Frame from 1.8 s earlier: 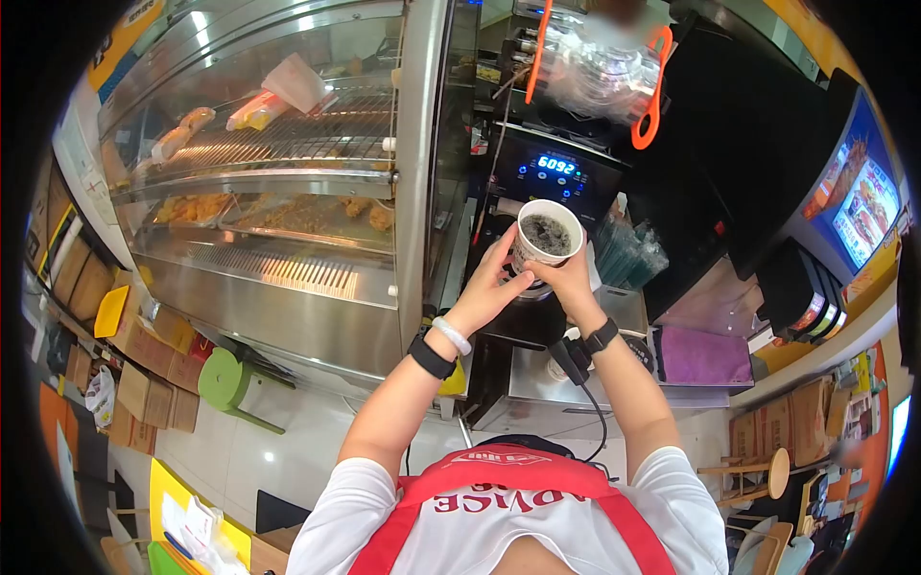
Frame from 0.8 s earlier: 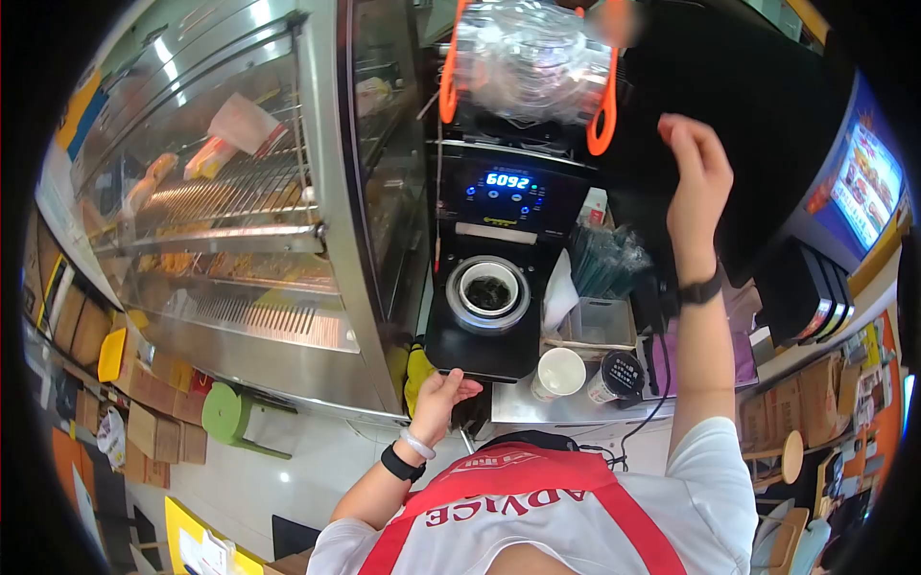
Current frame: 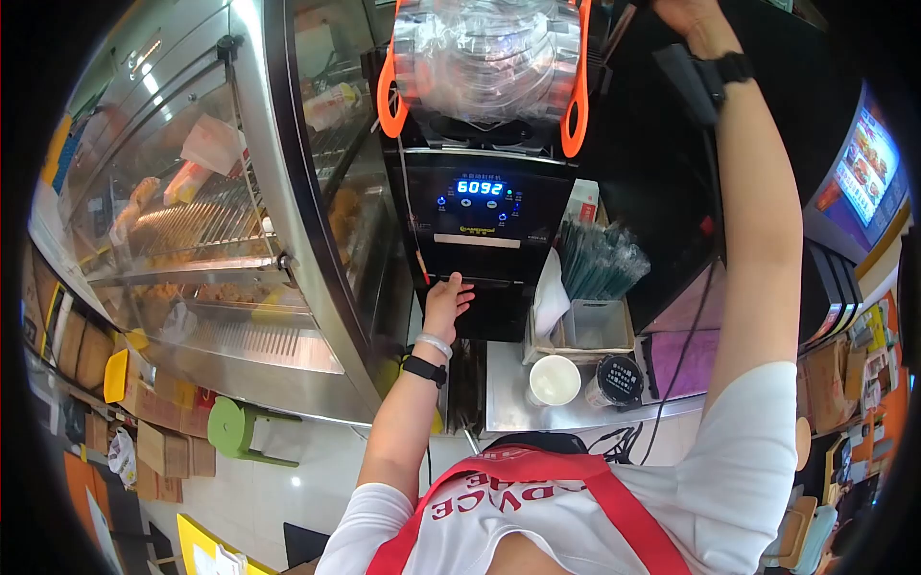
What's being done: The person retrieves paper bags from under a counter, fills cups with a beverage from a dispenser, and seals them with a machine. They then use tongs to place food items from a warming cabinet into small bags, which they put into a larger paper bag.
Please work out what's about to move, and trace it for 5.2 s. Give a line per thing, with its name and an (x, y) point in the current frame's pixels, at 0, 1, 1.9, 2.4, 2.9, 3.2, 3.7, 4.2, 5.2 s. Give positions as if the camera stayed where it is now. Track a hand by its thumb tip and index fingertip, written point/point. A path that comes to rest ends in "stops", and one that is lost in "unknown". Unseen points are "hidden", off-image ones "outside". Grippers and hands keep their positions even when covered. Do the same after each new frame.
paper cup of dark drink (white film seal): (452, 311) (452, 311) (452, 311) (452, 311) (452, 311) (452, 311) (452, 311) (490, 298) (556, 379)
white Pepsi paper cup: (554, 381) (554, 381) (554, 381) (554, 381) (554, 381) (554, 381) (554, 381) (554, 381) (517, 442)
black sliding cup tray with metal ring: (478, 305) (480, 305) (480, 303) (482, 313) (481, 309) (462, 312) (464, 338) (469, 333) (473, 328)
black sealer lever handle: (651, 6) (615, 263) outside outside outside outside outside hidden hidden
red piercing pin on a string: (423, 267) (423, 267) (423, 267) (426, 261) (497, 277) (510, 277) (476, 276) (455, 272) (415, 266)
left hand: (457, 273)/(460, 285) (457, 270)/(454, 280) (455, 270)/(454, 279) (456, 269)/(457, 268) (454, 272)/(455, 280) (442, 345)/(447, 351) (411, 334)/(439, 334) (438, 349)/(460, 343) (516, 479)/(518, 429)
right hand: outside (644, 332)/(633, 328) outside (415, 288)/(409, 265) (494, 260)/(502, 233) (511, 259)/(509, 253) (466, 281)/(466, 268) (506, 325)/(496, 251) (554, 411)/(565, 360)

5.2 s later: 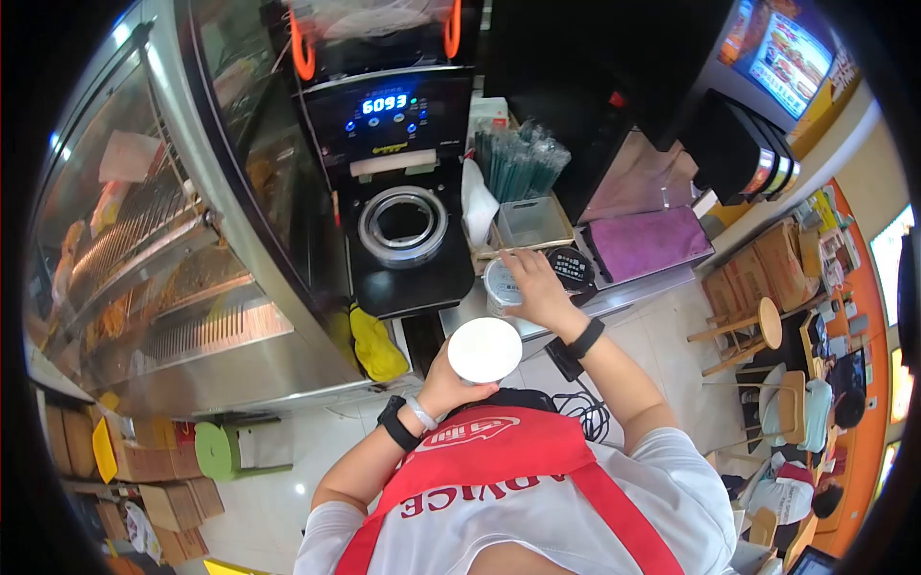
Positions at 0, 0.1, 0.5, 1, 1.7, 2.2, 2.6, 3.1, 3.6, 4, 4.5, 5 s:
white Pepsi paper cup: (484, 352) (479, 346) (591, 301) (701, 216) (696, 223) stops
left hand: (494, 388)/(479, 336) (498, 386)/(484, 334) (537, 362)/(535, 329) (504, 337)/(496, 338) (478, 320)/(478, 336) stops
right hand: (510, 312)/(506, 255) (517, 330)/(512, 269) (585, 341)/(599, 285) (686, 219)/(709, 204) (683, 224)/(704, 210) (679, 225)/(701, 210) unknown

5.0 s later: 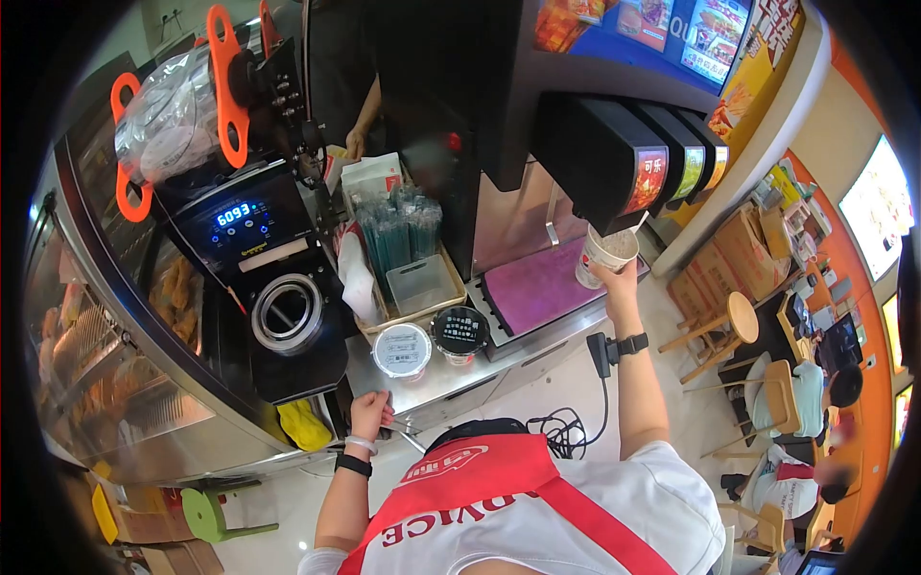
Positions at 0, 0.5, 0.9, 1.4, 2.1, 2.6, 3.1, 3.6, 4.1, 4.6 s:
white Pepsi paper cup: (607, 253) (580, 272) (340, 325) (234, 305) (249, 326) (240, 315) stops
black sliding cup tray with metal ring: (294, 336) (294, 336) (294, 336) (294, 336) (290, 340) (286, 310) (305, 306) stops
black sealer lever handle: hidden hidden hidden hidden hidden hidden outside (272, 33) (255, 239) (236, 241)
left hand: (384, 391)/(388, 406) (376, 400)/(378, 421) (264, 377)/(272, 378) (248, 337)/(225, 302) (261, 381)/(260, 369) (278, 356)/(299, 364) (277, 289)/(289, 298) (278, 289)/(275, 292) (277, 289)/(275, 298) (276, 289)/(274, 301)
right hand: (590, 268)/(614, 239) (571, 298)/(590, 257) (363, 353)/(360, 294) (252, 327)/(257, 270) (283, 322)/(272, 275) outside outside (270, 65)/(283, 99) (300, 295)/(327, 289) (293, 289)/(318, 279)

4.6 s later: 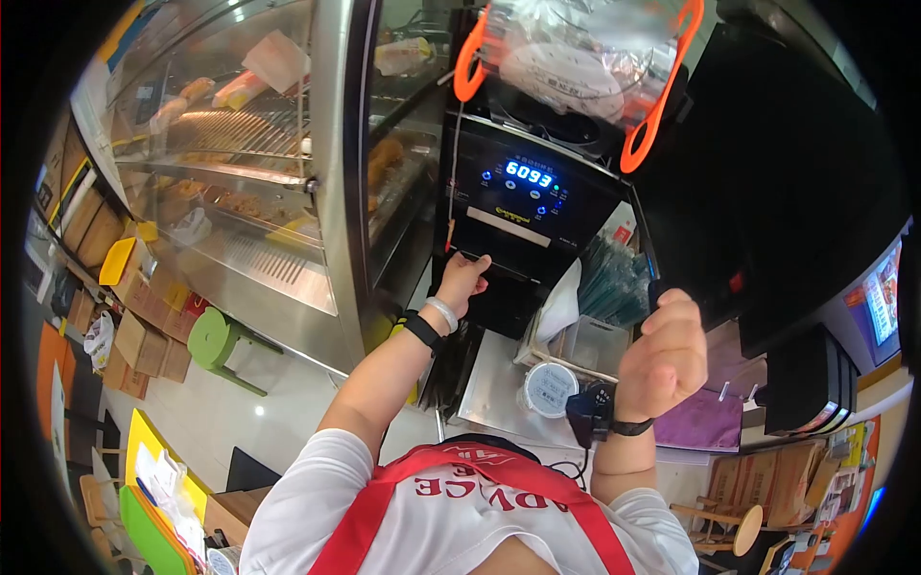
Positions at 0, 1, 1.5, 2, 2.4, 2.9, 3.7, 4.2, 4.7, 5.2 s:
white Pepsi paper cup: (473, 271) (473, 271) (473, 271) (473, 271) (473, 271) (474, 273) (486, 409) (501, 383) stops
black sliding cup tray with metal ring: (497, 290) (500, 292) (493, 291) (476, 297) (476, 308) (473, 313) (484, 285) stops
black sealer lever handle: (661, 296) hidden hidden (719, 7) (719, 7) (719, 7) hidden hidden hidden hidden
red piercing pin on a string: (450, 234) (450, 234) (497, 271) (518, 277) (496, 260) (480, 254) (448, 242) stops
left hand: (490, 255)/(478, 262) (490, 255)/(479, 258) (489, 254)/(478, 259) (452, 336)/(448, 336) (425, 302)/(441, 311) (421, 297)/(444, 297) (473, 298)/(483, 314) (479, 330)/(487, 338) (465, 333)/(475, 341) (465, 339)/(474, 345)
right hand: (664, 378)/(652, 360) (496, 219)/(503, 218) (487, 249)/(500, 233) (525, 257)/(528, 244) (498, 254)/(498, 246) (478, 296)/(489, 233) (503, 436)/(482, 384) (585, 317)/(589, 311) (576, 313)/(578, 318) (573, 310)/(569, 315)

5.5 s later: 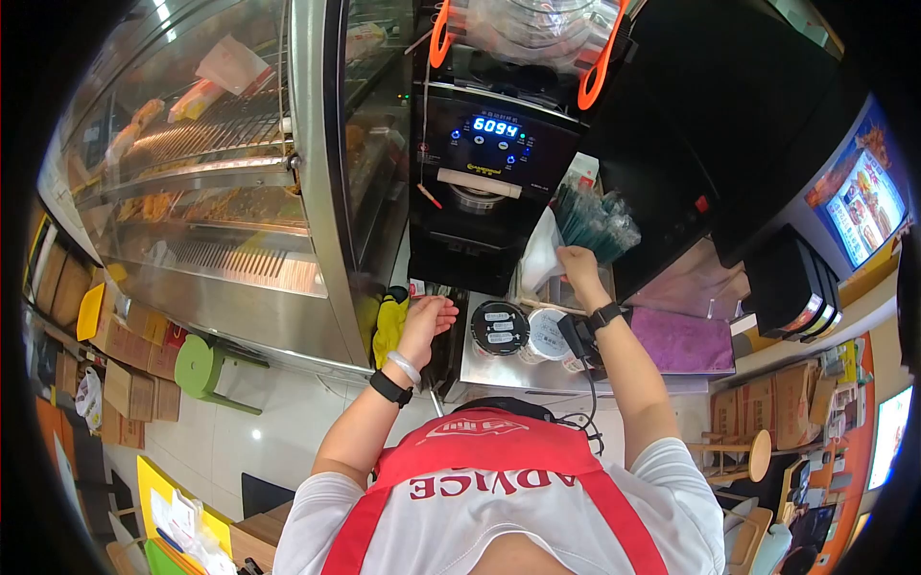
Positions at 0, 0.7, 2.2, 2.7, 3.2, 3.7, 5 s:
white Pepsi paper cup: (499, 328) (499, 328) (499, 328) (499, 328) (499, 328) (499, 328) (471, 350)
translucent plastic cup bag: (541, 254) (575, 241) (477, 331) (476, 326) (453, 343) (436, 359) (464, 395)
left hand: (440, 298)/(449, 303) (472, 293)/(481, 299) (462, 356)/(462, 345) (452, 349)/(452, 344) (455, 367)/(445, 360) (427, 382)/(423, 370) (445, 343)/(456, 343)
right hand: (557, 245)/(555, 258) (628, 233)/(630, 241) (476, 376)/(486, 375) (464, 386)/(483, 368) (451, 393)/(466, 379) (448, 381)/(447, 389) (484, 374)/(480, 317)

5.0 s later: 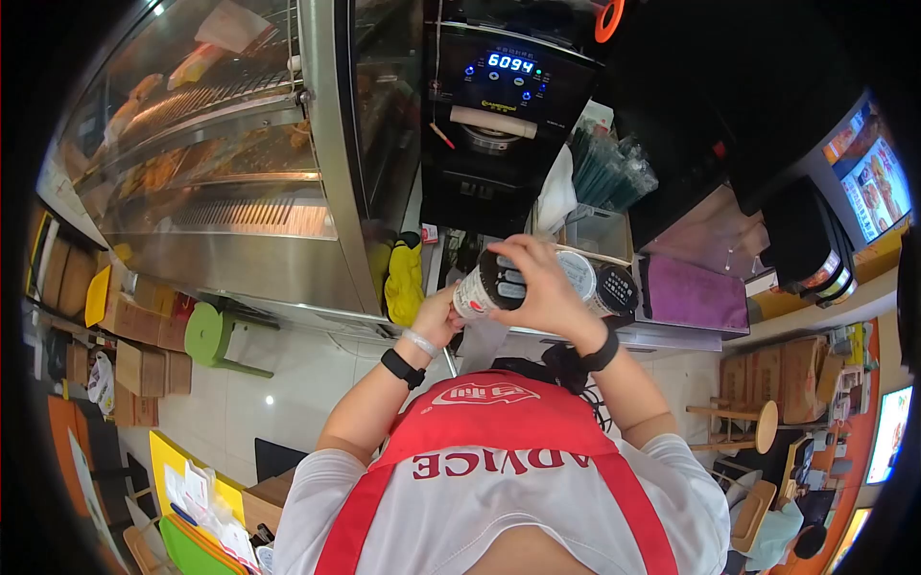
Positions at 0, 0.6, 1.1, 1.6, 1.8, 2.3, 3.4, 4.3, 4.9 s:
white Pepsi paper cup: (489, 285) (484, 304) (505, 288) (531, 278) (535, 279) (511, 287) hidden outside outside
translucent plastic cup bag: (479, 339) (485, 318) (507, 292) (548, 266) (552, 265) (525, 276) (221, 574) outside outside
wrapped dark green straw: hidden hidden hidden (594, 211) (587, 215) (604, 270) hidden hidden hidden
left hand: (460, 284)/(470, 285) (453, 278)/(465, 285) (476, 257)/(489, 255) (503, 247)/(509, 233) (503, 252)/(508, 236) (483, 267)/(471, 224) (202, 546)/(191, 533) outside outside
right hand: (502, 312)/(498, 250) (500, 297)/(512, 263) (542, 275)/(536, 262) (607, 215)/(602, 209) (600, 217)/(593, 205) (676, 259)/(681, 267) (234, 510)/(231, 511) (170, 574)/(168, 572) (266, 563)/outside

